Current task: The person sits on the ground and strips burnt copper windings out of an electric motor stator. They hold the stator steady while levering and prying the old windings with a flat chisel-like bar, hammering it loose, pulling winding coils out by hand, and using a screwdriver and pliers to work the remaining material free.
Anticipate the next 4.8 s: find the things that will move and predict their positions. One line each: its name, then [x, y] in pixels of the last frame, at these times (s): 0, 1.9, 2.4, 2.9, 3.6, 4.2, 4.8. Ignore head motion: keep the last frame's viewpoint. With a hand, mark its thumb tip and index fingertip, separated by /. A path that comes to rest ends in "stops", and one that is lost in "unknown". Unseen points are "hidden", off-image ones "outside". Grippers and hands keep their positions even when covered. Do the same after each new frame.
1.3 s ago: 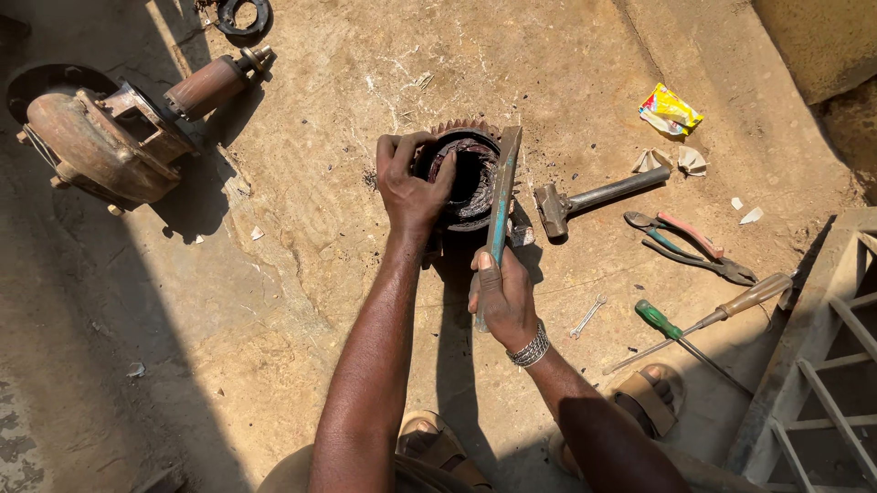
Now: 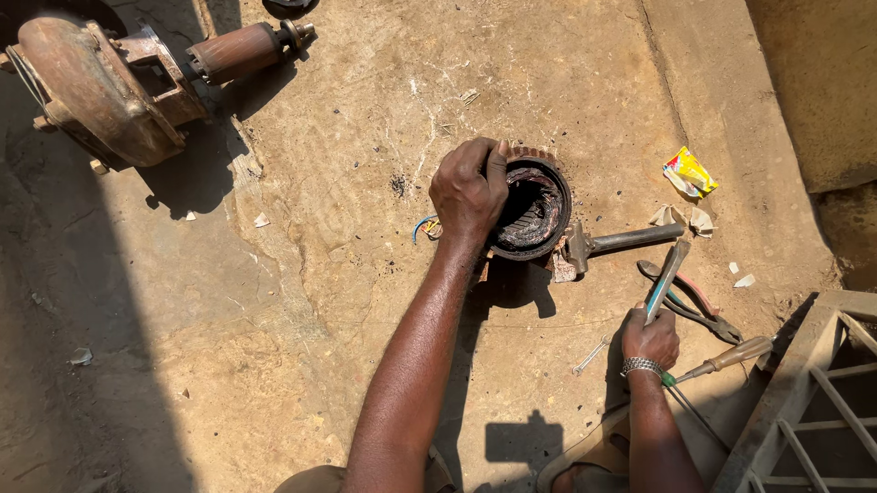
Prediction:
rusty finned motor stator: [521, 210] [494, 182] [494, 182] [494, 182] [495, 179] [478, 161] [473, 207]
right hand: [639, 303]/[652, 316] [704, 326]/[705, 275] [661, 350]/[645, 324] [684, 292]/[658, 274] [570, 347]/[572, 286] [589, 319]/[591, 273] [533, 307]/[541, 243]

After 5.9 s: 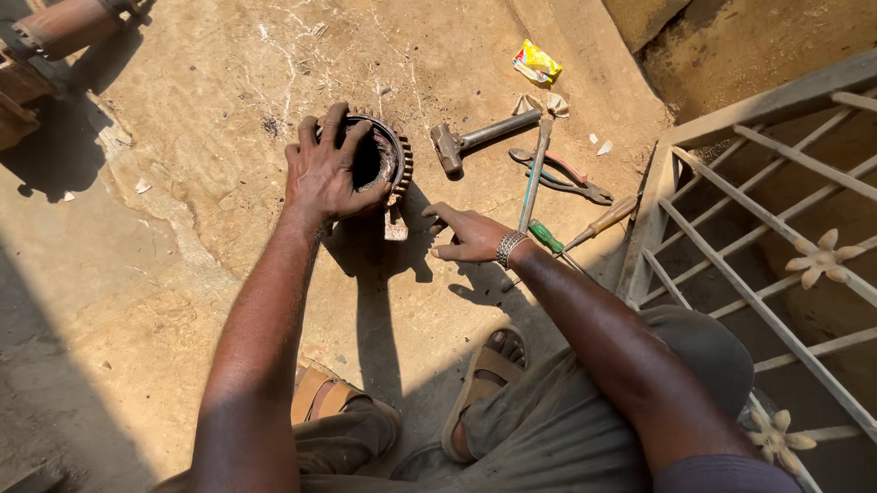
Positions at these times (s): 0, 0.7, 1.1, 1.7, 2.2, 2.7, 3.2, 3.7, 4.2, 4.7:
rusty finned motor stator: [367, 164] [368, 166] [384, 151] [391, 142] [394, 143] [391, 144] [393, 148] [393, 141] stops
green-handled screwdriver: [569, 259] [554, 234] [560, 115] [513, 166] [479, 270] [502, 210] [411, 148] [478, 137] [526, 246] [520, 211]
left hand: [380, 192]/[365, 125] [388, 173]/[360, 125] [376, 130]/[360, 103] [386, 123]/[373, 96] [384, 123]/[372, 99] [385, 128]/[372, 105] [385, 128]/[368, 111] [380, 124]/[369, 100] stops
right hand: [445, 251]/[439, 210] [545, 228]/[560, 208] [713, 72]/[622, 81] [657, 127]/[586, 140] [541, 301]/[528, 303] [583, 172]/[560, 200] [450, 73]/[460, 104] [527, 97]/[528, 87] [573, 231]/[575, 207] [579, 198]/[587, 184]

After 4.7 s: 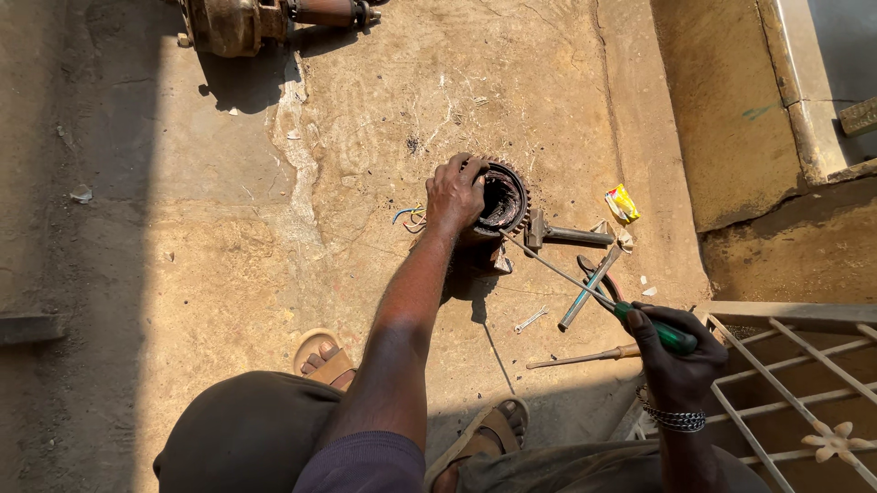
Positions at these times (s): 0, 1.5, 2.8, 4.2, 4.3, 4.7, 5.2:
green-handled screwdriver: [603, 299] [546, 307] [530, 302] stops
left hand: [479, 183]/[483, 166] [483, 204]/[479, 187] [484, 204]/[471, 195] [484, 213]/[475, 215] [486, 216]/[478, 217] [477, 214]/[471, 217] [478, 199]/[462, 200]
right hand: [636, 315]/[645, 307] [573, 334]/[568, 320] [511, 175]/[499, 171] [490, 221]/[478, 167] [491, 221]/[489, 176] [481, 218]/[488, 178] [569, 289]/[570, 285]

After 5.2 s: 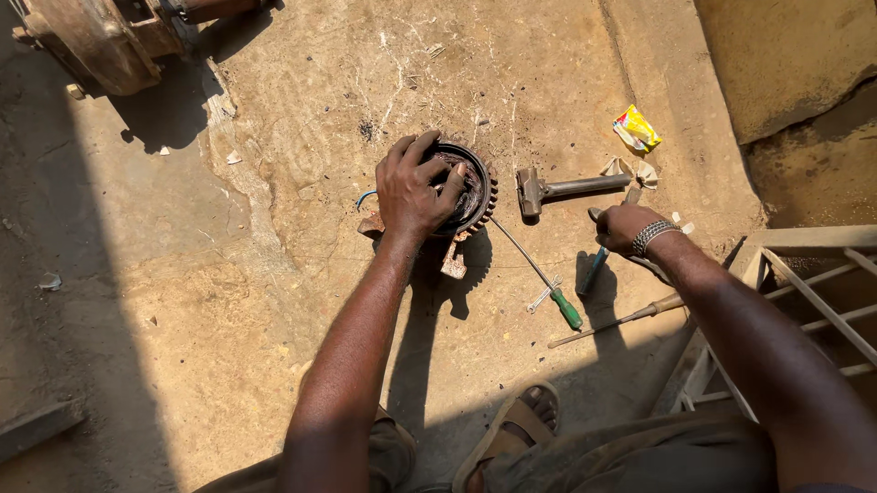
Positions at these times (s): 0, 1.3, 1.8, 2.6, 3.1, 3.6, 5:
flat steel chisel with blue paint: [607, 241] [587, 238] stops
teal-handled pliers: [647, 263] [616, 234] [664, 195] [556, 344] [517, 226] [476, 175] [454, 191]
left hand: [460, 170]/[444, 174] [367, 175]/[381, 181] [376, 152]/[387, 161] [525, 207]/[531, 199] [496, 111]/[498, 108] [488, 104]/[483, 83] [529, 163]/[536, 119]
right hand: [593, 236]/[595, 229] [597, 270]/[611, 249] [619, 206]/[640, 206] [545, 210]/[543, 212] [525, 213]/[522, 194] [515, 194]/[519, 184] [496, 213]/[511, 204]

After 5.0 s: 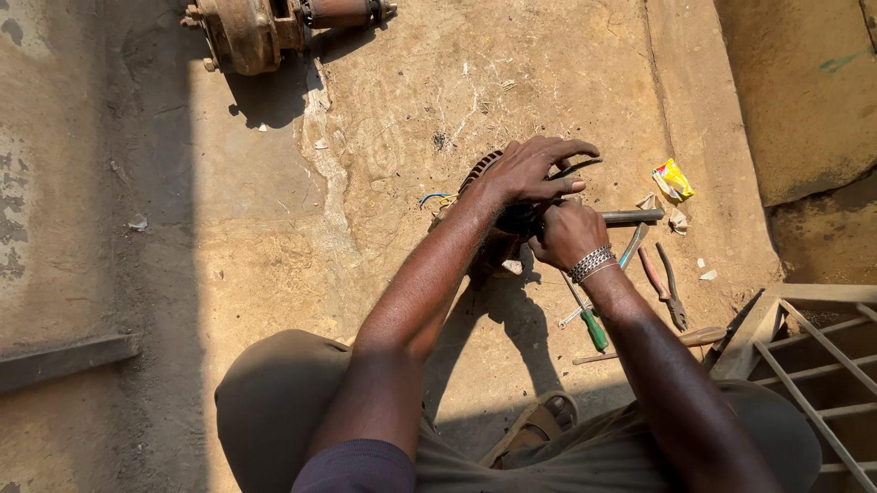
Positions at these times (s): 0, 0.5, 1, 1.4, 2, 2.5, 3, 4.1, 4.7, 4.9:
teal-handled pliers: [552, 185] [549, 216] [531, 221] [517, 226] [516, 199] [591, 164] [656, 242] [751, 328] [617, 239] [624, 243]
left hand: [575, 193]/[586, 156] [544, 254]/[587, 132] [550, 245]/[558, 162] [535, 244]/[536, 161] [540, 199]/[536, 185] [554, 140]/[551, 119] [500, 175]/[495, 169] [512, 174]/[503, 172] [518, 173]/[504, 172] [530, 159]/[510, 156]
right hand: [536, 235]/[550, 229] [520, 226]/[561, 181] [495, 195]/[533, 153] [500, 183]/[522, 163] [514, 162]/[509, 159] [575, 136]/[579, 140] [631, 239]/[635, 223] [752, 258]/[767, 236] [616, 244]/[593, 208] [618, 248]/[597, 215]

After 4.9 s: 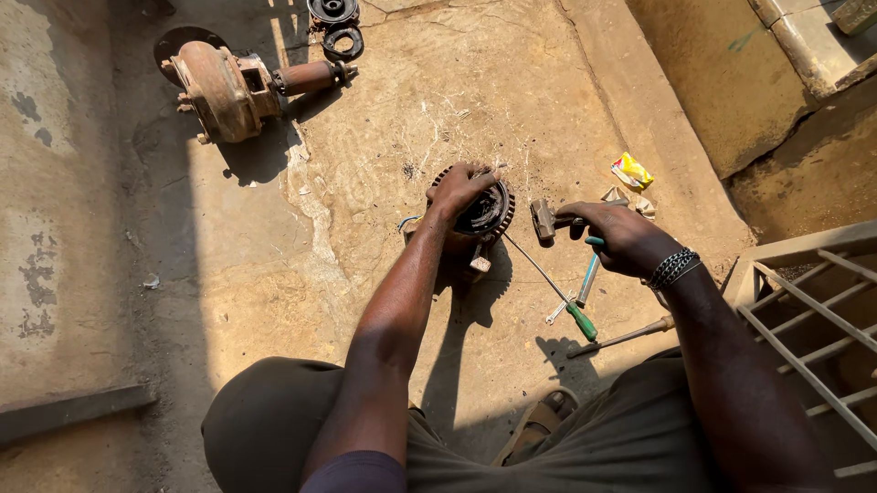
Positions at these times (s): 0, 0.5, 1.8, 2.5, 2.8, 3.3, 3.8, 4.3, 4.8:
teal-handled pliers: [591, 233] [588, 235] [569, 246] [570, 253] [577, 254] [587, 257] [573, 255] [557, 251] [568, 256]
burnt copper winding bundle: [480, 185] [445, 180] [454, 174] [442, 178] [454, 172] [451, 170] stops
left hand: [499, 175]/[483, 177] [417, 154]/[432, 184] [455, 197]/[456, 178] [446, 183]/[448, 168] [454, 177]/[451, 162] [461, 190]/[441, 156] [467, 212]/[434, 136] [466, 212]/[497, 190] [442, 212]/[479, 177]
right hand: [587, 239]/[560, 211] [587, 241]/[552, 213] [575, 254]/[543, 231] [574, 261]/[543, 239] [575, 258]/[549, 238] [585, 267]/[561, 243] [572, 265]/[546, 242] [560, 265]/[539, 243] [571, 271]/[546, 244]

